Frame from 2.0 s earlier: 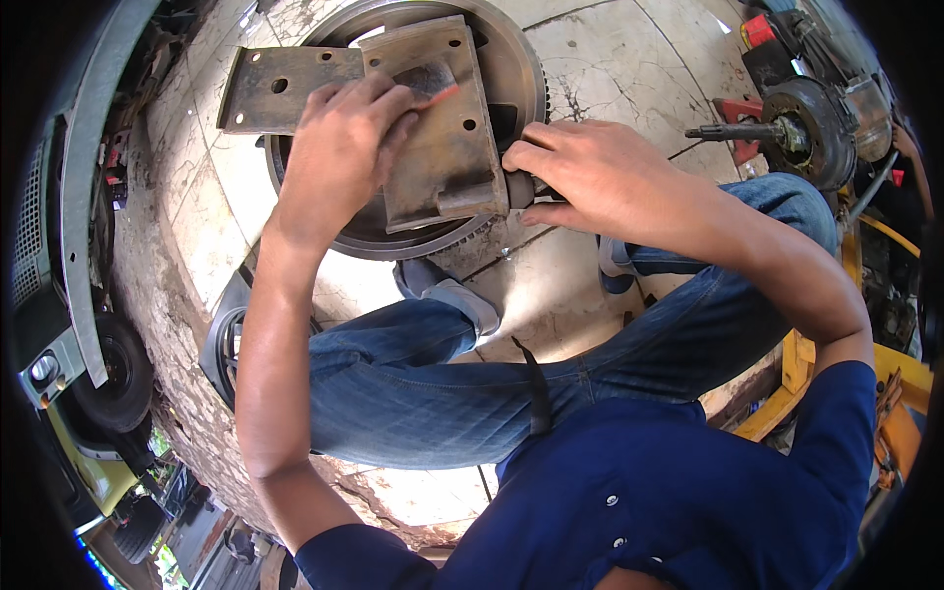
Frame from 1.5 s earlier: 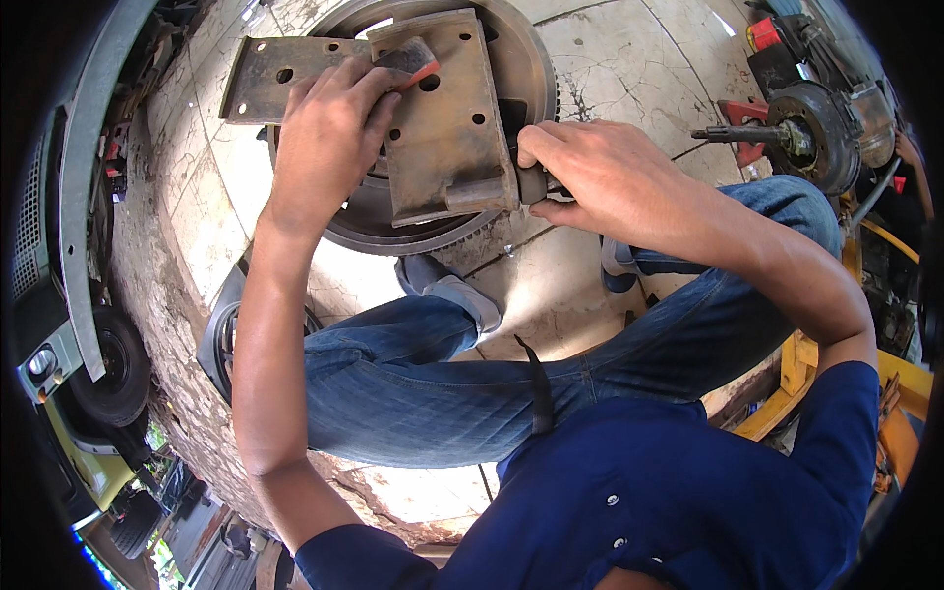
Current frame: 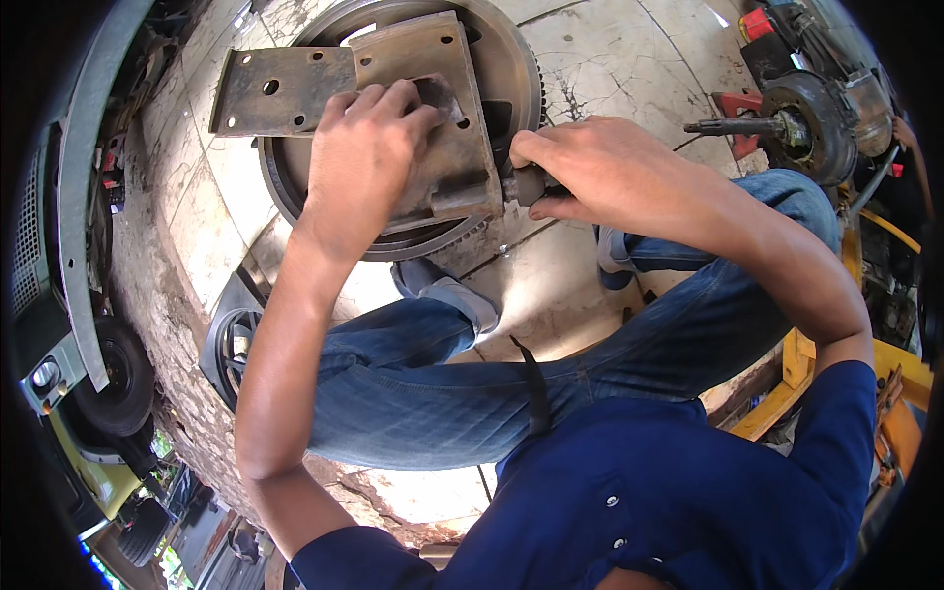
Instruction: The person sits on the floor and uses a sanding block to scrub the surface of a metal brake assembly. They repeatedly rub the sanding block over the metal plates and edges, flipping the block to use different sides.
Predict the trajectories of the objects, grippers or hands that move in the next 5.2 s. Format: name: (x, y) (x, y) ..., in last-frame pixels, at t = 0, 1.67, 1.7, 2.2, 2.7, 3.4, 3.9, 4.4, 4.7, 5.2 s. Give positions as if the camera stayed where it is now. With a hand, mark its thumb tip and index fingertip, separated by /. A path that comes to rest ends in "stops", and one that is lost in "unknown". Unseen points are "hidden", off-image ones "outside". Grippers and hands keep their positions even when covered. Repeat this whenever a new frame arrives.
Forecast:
left hand: (423, 140)/(438, 121) (426, 152)/(454, 130) (425, 152)/(455, 129) (449, 140)/(453, 125) (445, 134)/(450, 124) (448, 131)/(451, 122) (449, 129)/(454, 122) (449, 129)/(452, 121) stops

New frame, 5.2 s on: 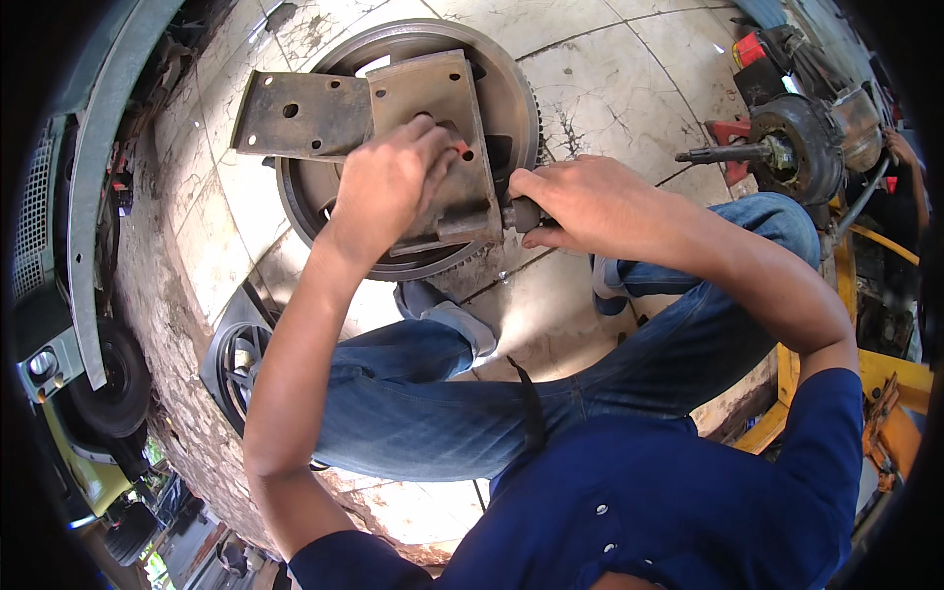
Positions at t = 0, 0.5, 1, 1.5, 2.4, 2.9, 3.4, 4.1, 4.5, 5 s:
grey and red sanding block: (445, 136) (450, 148) (412, 153) (451, 145) (418, 120) (418, 118) (407, 121) (421, 123) (403, 118) (400, 113)
left hand: (451, 161)/(455, 149) (450, 161)/(442, 154) (470, 177)/(469, 161) (458, 159)/(454, 144) (429, 138)/(428, 107) (426, 150)/(433, 111) (413, 152)/(418, 116) (420, 149)/(425, 113) (412, 152)/(417, 116) (410, 144)/(417, 111)

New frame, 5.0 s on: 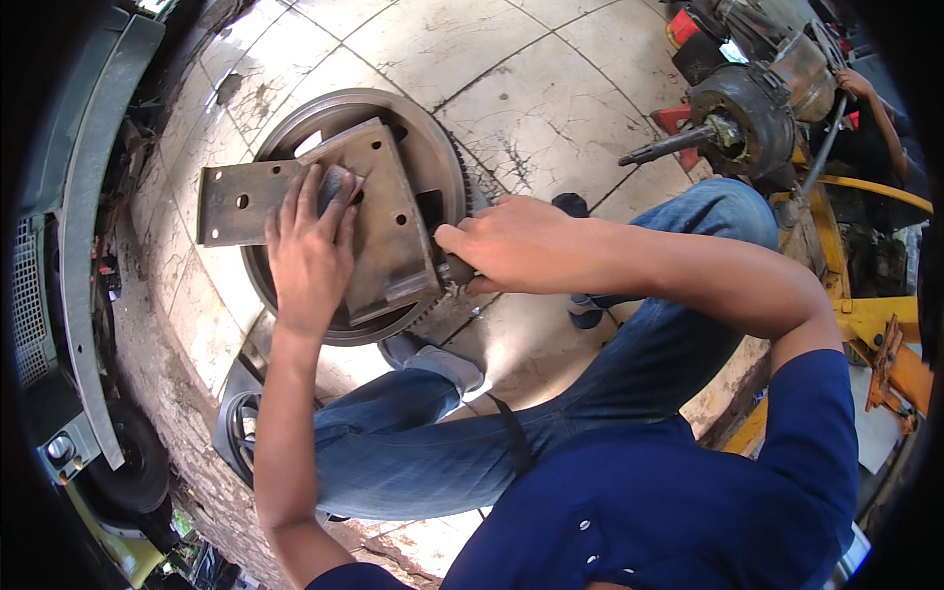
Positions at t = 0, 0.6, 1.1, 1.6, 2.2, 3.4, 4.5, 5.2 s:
grey and red sanding block: (338, 187) (328, 191) (346, 195) (297, 184) (339, 187) (367, 190) (346, 186) (366, 188)
left hand: (353, 215)/(352, 182) (343, 218)/(344, 183) (354, 222)/(356, 195) (307, 200)/(303, 187) (349, 214)/(345, 191) (355, 225)/(358, 209) (341, 213)/(341, 198) (356, 210)/(357, 201)

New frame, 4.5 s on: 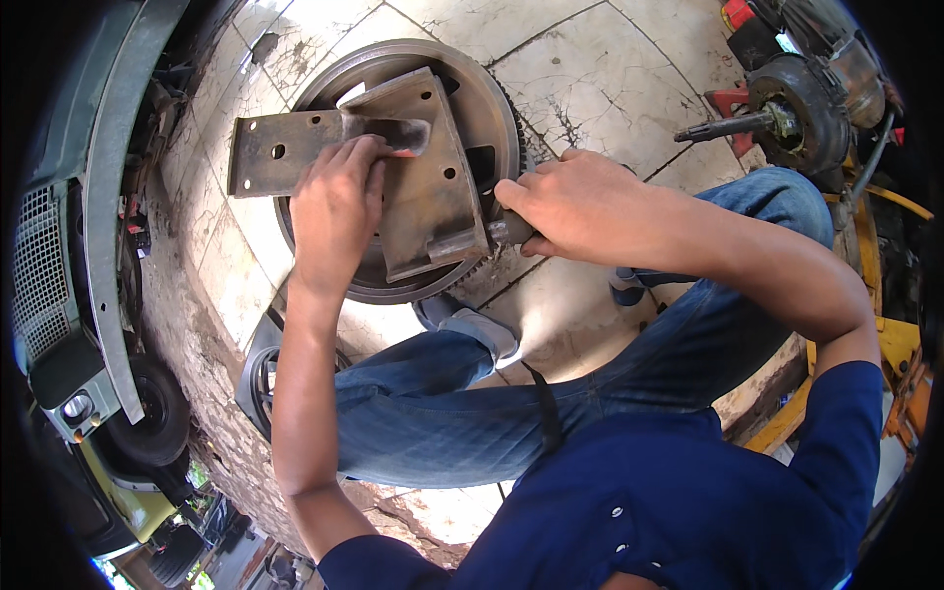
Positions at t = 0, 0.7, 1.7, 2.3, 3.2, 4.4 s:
grey and red sanding block: (389, 137) (412, 141) (406, 142) (409, 146) (403, 125) (413, 141)
left hand: (383, 166)/(383, 150) (399, 163)/(401, 153) (405, 168)/(402, 159) (400, 173)/(402, 131) (320, 109)/(315, 85) (355, 143)/(352, 131)
right hand: (539, 249)/(528, 204) (541, 247)/(528, 205) (539, 247)/(524, 203) (520, 226)/(516, 183) (437, 154)/(422, 121) (454, 151)/(424, 136)

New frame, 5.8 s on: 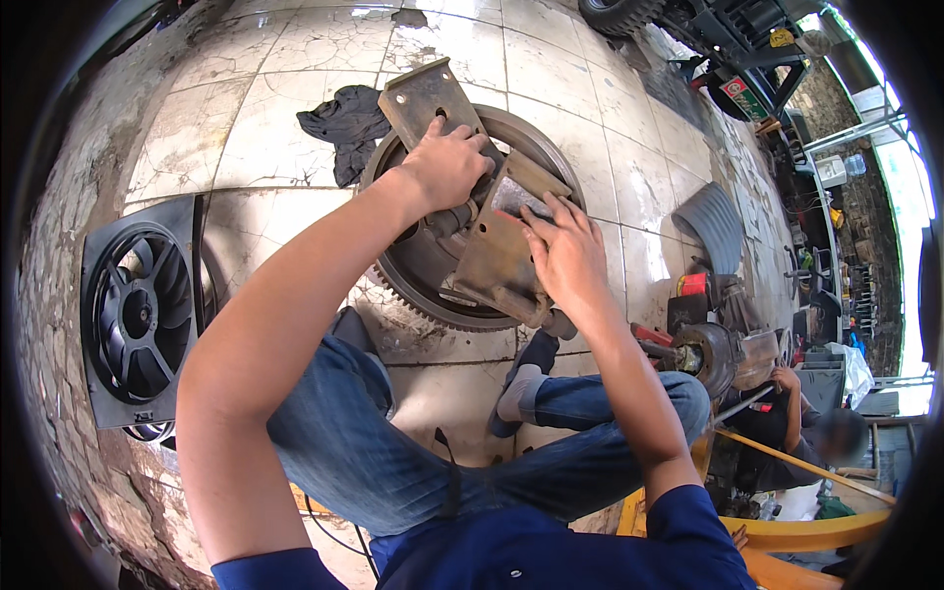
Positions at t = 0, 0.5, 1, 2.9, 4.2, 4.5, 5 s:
grey and red sanding block: (519, 204) (518, 204) (521, 203) (513, 199) (502, 214) (515, 206) (518, 220)

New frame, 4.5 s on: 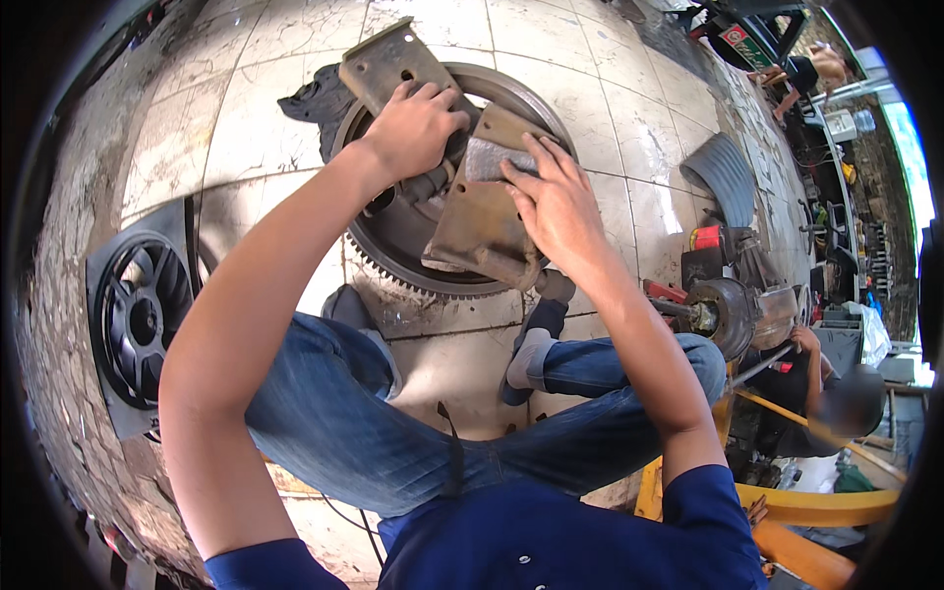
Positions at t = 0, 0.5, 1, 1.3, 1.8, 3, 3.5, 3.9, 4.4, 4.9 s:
grey and red sanding block: (499, 162) (504, 177) (506, 175) (503, 173) (534, 180) (500, 150) (518, 182) (503, 213) (502, 211) (526, 180)
left hand: (433, 128)/(454, 119) (434, 131)/(456, 118) (437, 127)/(458, 116) (432, 127)/(455, 115) (435, 127)/(449, 118) (421, 120)/(438, 115) (423, 123)/(438, 120) (421, 125)/(438, 124) (406, 116)/(433, 119) (439, 129)/(454, 109)
right hand: (513, 195)/(506, 169) (522, 203)/(512, 178) (523, 202)/(515, 176) (525, 200)/(514, 176) (551, 212)/(524, 173) (507, 178)/(485, 150) (542, 214)/(509, 185) (540, 224)/(506, 202) (534, 227)/(502, 201) (543, 219)/(523, 181)

